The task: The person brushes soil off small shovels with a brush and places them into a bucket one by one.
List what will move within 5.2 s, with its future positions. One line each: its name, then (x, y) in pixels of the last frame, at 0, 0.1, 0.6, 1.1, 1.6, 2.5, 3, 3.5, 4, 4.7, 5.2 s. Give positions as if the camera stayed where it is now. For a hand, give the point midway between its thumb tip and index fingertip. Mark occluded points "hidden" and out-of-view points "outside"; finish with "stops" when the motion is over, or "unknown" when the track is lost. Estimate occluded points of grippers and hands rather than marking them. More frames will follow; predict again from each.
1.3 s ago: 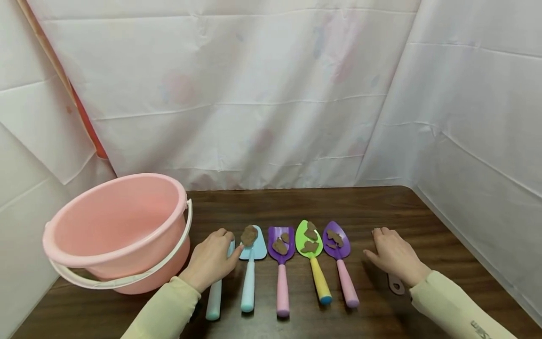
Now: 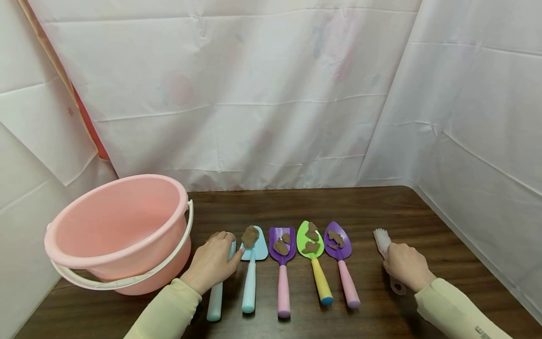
pink scrub brush: (387, 250) (387, 250) (386, 246) (376, 237) (365, 224) (352, 228) (347, 229) (343, 233) (341, 233) (328, 235) (310, 239)
light blue rounded shovel: (217, 286) (217, 286) (217, 286) (217, 286) (217, 286) (220, 263) (213, 261) (216, 258) (225, 246) (251, 250) (270, 255)
left hand: (231, 250) (231, 250) (231, 250) (226, 250) (217, 254) (213, 276) (209, 282) (209, 278) (218, 266) (247, 270) (266, 274)
right hand: (385, 265) (386, 264) (388, 260) (376, 245) (363, 236) (349, 238) (344, 240) (342, 243) (341, 246) (328, 249) (311, 254)

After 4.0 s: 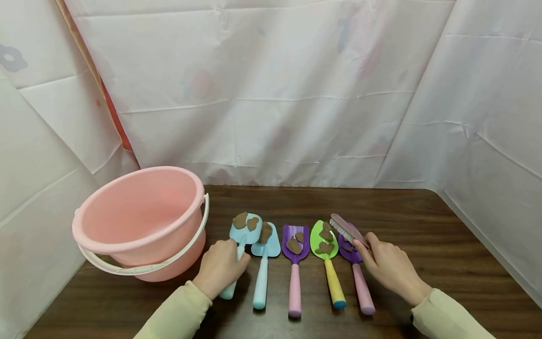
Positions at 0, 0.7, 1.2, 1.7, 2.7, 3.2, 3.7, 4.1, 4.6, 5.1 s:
pink scrub brush: (357, 236) (343, 238) (325, 242) (316, 251) (316, 247) (318, 243) (331, 234) (310, 254) (314, 249) (327, 236)
light blue rounded shovel: (240, 250) (266, 258) (285, 264) (292, 267) (289, 266) (287, 268) (281, 272) (284, 271) stops
left hand: (231, 261) (259, 267) (277, 273) (284, 275) (284, 276) (282, 279) (275, 285) (280, 282) (284, 281) (280, 287)
right hand: (356, 250) (342, 252) (324, 256) (315, 261) (316, 257) (318, 251) (333, 247) (312, 264) (313, 259) (328, 249)

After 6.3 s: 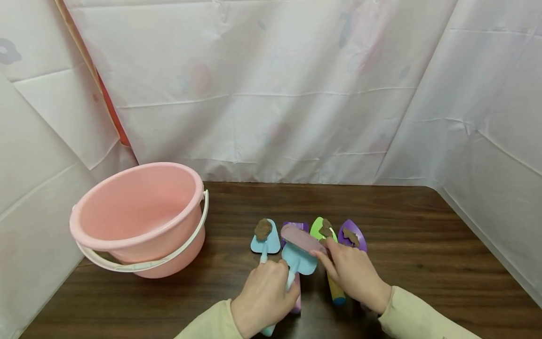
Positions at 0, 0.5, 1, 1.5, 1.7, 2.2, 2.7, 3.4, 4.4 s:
pink scrub brush: (316, 247) (331, 234) (315, 248) (312, 250) (320, 241) (332, 234) (325, 256) (324, 256) (328, 249)
light blue rounded shovel: (291, 276) (287, 271) (288, 269) (289, 269) (289, 270) (286, 268) (287, 260) (290, 260) (294, 259)
left hand: (285, 282) (278, 283) (280, 279) (282, 279) (283, 280) (277, 279) (280, 271) (283, 272) (287, 273)
right hand: (314, 259) (331, 245) (315, 259) (312, 261) (320, 252) (333, 246) (321, 266) (311, 267) (317, 263)

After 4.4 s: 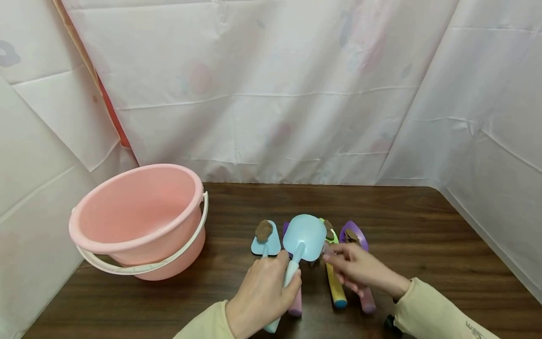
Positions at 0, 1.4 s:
pink scrub brush: (329, 250) (337, 234)
right hand: (318, 265) (333, 249)

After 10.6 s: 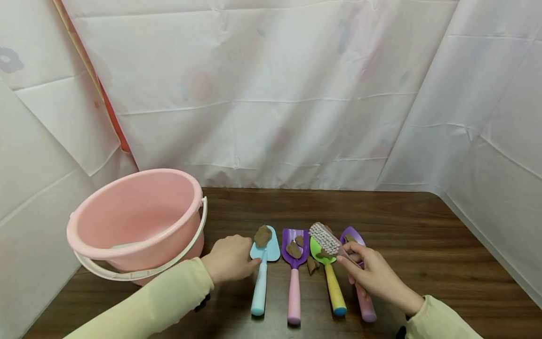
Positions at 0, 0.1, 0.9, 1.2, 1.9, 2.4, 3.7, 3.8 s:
pink scrub brush: (338, 250) (338, 250) (338, 250) (338, 250) (337, 254) (331, 256) (311, 265) (313, 264)
light blue tapered shovel: (263, 265) (263, 265) (263, 265) (261, 263) (263, 259) (276, 267) (288, 279) (288, 279)
left hand: (245, 263) (248, 268) (258, 281) (253, 279) (256, 273) (269, 283) (280, 296) (280, 295)
right hand: (332, 261) (332, 262) (332, 262) (332, 263) (330, 265) (324, 262) (306, 271) (307, 270)

